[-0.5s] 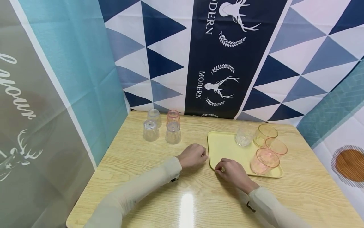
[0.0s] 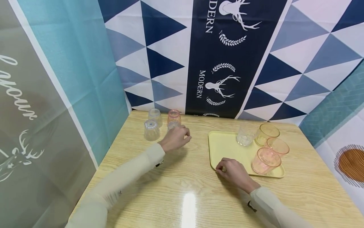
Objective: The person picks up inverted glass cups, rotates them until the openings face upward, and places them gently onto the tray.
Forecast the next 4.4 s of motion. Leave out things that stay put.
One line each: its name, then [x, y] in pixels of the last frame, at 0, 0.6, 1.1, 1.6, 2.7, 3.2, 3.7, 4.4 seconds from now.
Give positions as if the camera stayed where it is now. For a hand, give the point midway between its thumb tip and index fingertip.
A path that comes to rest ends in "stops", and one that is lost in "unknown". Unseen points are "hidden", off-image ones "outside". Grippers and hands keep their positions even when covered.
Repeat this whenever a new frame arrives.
clear ribbed glass cup: [173, 126] [176, 134] [176, 133] [176, 133] [178, 138] [179, 141] [183, 147] [187, 154]
left hand: [196, 137] [184, 125] [184, 126] [183, 127] [186, 132] [187, 133] [191, 139] [195, 143]

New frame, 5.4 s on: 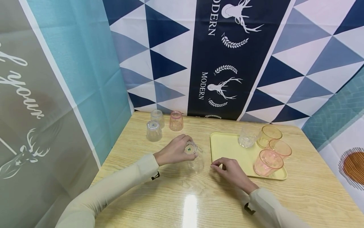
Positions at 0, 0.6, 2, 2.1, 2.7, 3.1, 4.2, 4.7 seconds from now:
clear ribbed glass cup: [194, 156] [196, 155] [204, 150] [204, 149] [211, 146] [213, 145] [220, 141] [222, 140]
left hand: [200, 149] [201, 151] [201, 151] [201, 150] [201, 159] [203, 160] [214, 166] [218, 169]
right hand: [217, 167] [216, 163] [221, 155] [222, 154] [227, 151] [230, 149] [235, 145] [237, 144]

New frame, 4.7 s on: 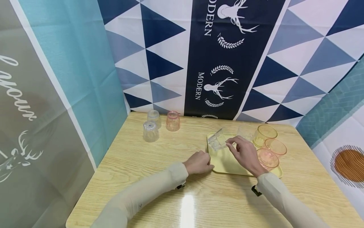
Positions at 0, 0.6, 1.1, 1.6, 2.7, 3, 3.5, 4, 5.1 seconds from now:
clear ribbed glass cup: [218, 140] [221, 138] [222, 136] [223, 135] [225, 135] stops
right hand: [233, 144] [235, 140] [235, 138] [236, 136] [235, 136] [234, 136] [234, 136] [233, 138] [224, 166]

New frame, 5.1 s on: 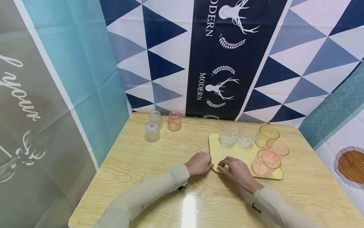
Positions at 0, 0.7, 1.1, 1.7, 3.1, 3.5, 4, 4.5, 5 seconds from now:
clear ribbed glass cup: [152, 132] [152, 132] [152, 132] [152, 132] [154, 132] [154, 132] [154, 133] [155, 134] [158, 136]
left hand: [216, 167] [215, 167] [208, 158] [185, 136] [161, 127] [161, 127] [162, 127] [163, 128] [166, 129]

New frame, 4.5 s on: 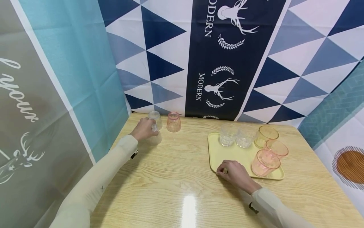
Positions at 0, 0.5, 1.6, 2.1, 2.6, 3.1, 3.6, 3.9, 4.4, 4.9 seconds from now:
clear ribbed glass cup: [155, 134] [157, 137] [168, 142] [174, 145] [178, 148] [182, 152] [185, 155] [187, 156] [190, 158] [192, 158]
left hand: [162, 129] [165, 129] [174, 134] [180, 137] [184, 141] [187, 144] [190, 148] [191, 149] [193, 151] [194, 154]
right hand: [223, 173] [223, 173] [223, 173] [223, 173] [223, 173] [223, 173] [221, 172] [218, 169] [212, 166] [209, 162]

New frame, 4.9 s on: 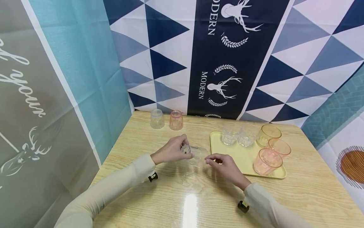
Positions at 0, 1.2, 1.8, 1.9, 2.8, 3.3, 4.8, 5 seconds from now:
clear ribbed glass cup: [195, 156] [200, 151] [205, 149] [206, 149] [214, 149] [220, 148] [233, 146] [235, 146]
left hand: [196, 151] [200, 152] [195, 157] [195, 158] [202, 162] [208, 161] [217, 166] [217, 166]
right hand: [212, 160] [217, 155] [223, 154] [224, 154] [229, 153] [234, 152] [245, 150] [247, 150]

